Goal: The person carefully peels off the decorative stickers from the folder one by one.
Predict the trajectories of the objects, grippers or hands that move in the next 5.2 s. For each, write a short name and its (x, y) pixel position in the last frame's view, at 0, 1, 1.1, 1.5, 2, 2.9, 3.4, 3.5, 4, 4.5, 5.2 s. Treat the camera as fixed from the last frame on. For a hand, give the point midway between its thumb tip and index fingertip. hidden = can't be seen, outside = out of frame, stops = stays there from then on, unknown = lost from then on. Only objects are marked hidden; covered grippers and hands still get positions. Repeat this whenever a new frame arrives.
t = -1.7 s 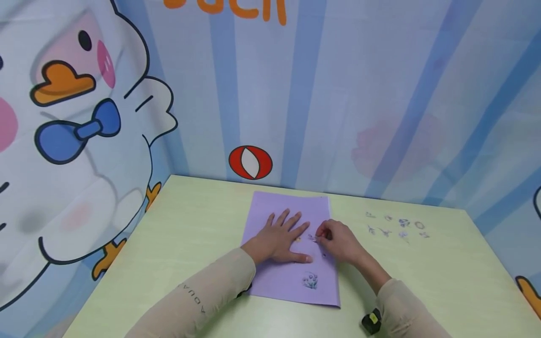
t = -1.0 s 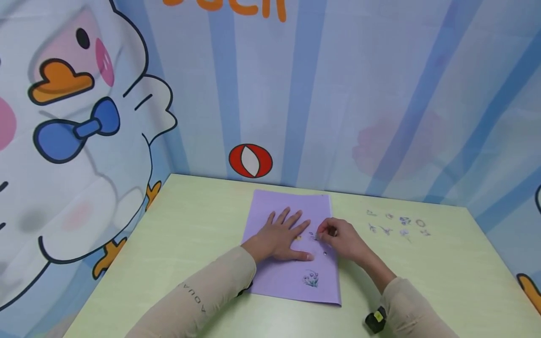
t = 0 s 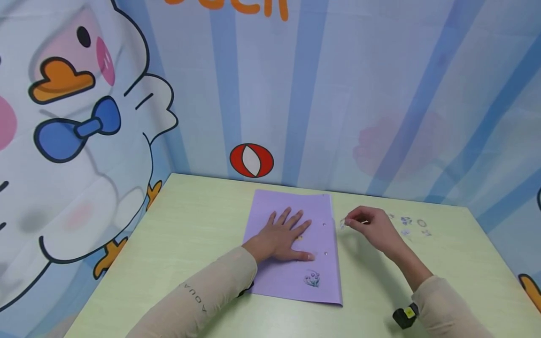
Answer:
green and purple sticker: (342, 223) (370, 238) (370, 240) (372, 242) (374, 245) hidden hidden hidden (375, 244) stops
right hand: (339, 217) (364, 233) (366, 235) (366, 236) (367, 237) (359, 227) (326, 221) (320, 221) (305, 224) (300, 229) (298, 229)

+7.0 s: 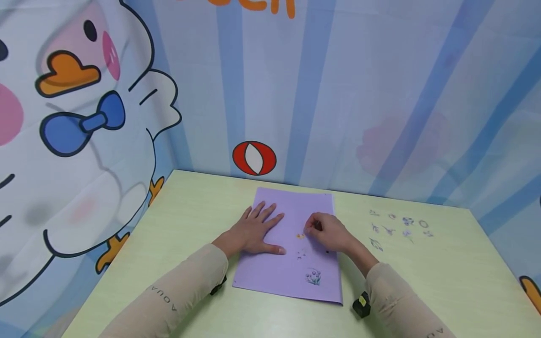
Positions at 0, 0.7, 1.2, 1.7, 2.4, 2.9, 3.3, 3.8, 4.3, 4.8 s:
small yellow-orange sticker: (300, 236) (299, 236) (300, 235) (300, 232) (320, 227) (348, 220) (371, 215) (398, 226) (395, 242) (396, 244)
right hand: (304, 225) (300, 228) (301, 227) (302, 226) (320, 224) (345, 217) (367, 212) (392, 218) (389, 236) (386, 237)

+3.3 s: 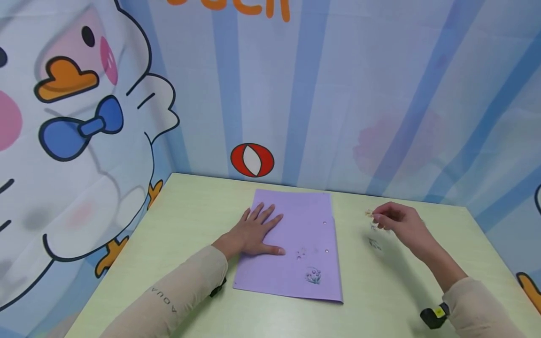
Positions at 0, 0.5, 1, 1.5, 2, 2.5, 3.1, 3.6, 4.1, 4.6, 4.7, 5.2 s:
small yellow-orange sticker: (369, 214) (395, 224) (393, 241) (394, 243) (394, 243) hidden hidden (394, 244) stops
right hand: (365, 212) (390, 217) (387, 235) (384, 236) (386, 234) (383, 232) (354, 222) (315, 216) (289, 219) (275, 221) stops

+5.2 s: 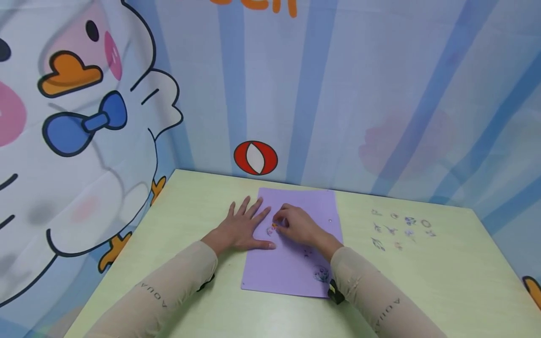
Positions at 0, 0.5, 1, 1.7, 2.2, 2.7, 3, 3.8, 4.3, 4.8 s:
orange and purple sticker: (271, 229) (272, 229) (271, 230) (271, 230) (277, 226) (302, 216) (326, 206) (378, 211) (399, 210) (414, 231)
right hand: (275, 221) (276, 219) (275, 220) (275, 219) (280, 215) (306, 209) (328, 204) (376, 207) (397, 211) (409, 223)

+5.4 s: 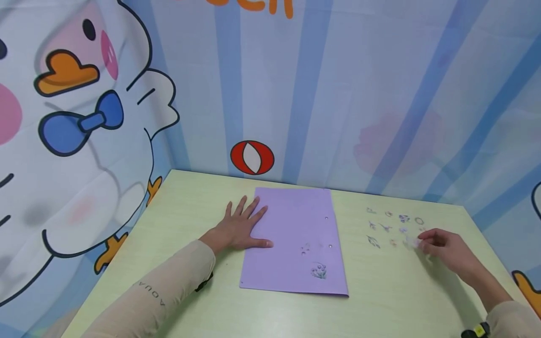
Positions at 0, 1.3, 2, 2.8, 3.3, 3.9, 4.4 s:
right hand: (406, 235) (405, 242) (388, 227) (334, 229) (311, 239) (305, 244) (305, 244)

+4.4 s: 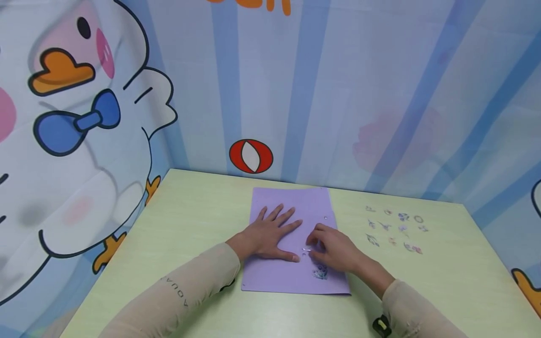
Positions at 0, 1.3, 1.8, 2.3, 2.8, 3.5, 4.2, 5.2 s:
pale purple flower sticker: (305, 251) (306, 250) (311, 247) (322, 244) (345, 235) (403, 225) (431, 241) (431, 249)
right hand: (304, 243) (307, 240) (312, 238) (322, 232) (343, 226) (397, 220) (426, 232) (426, 239)

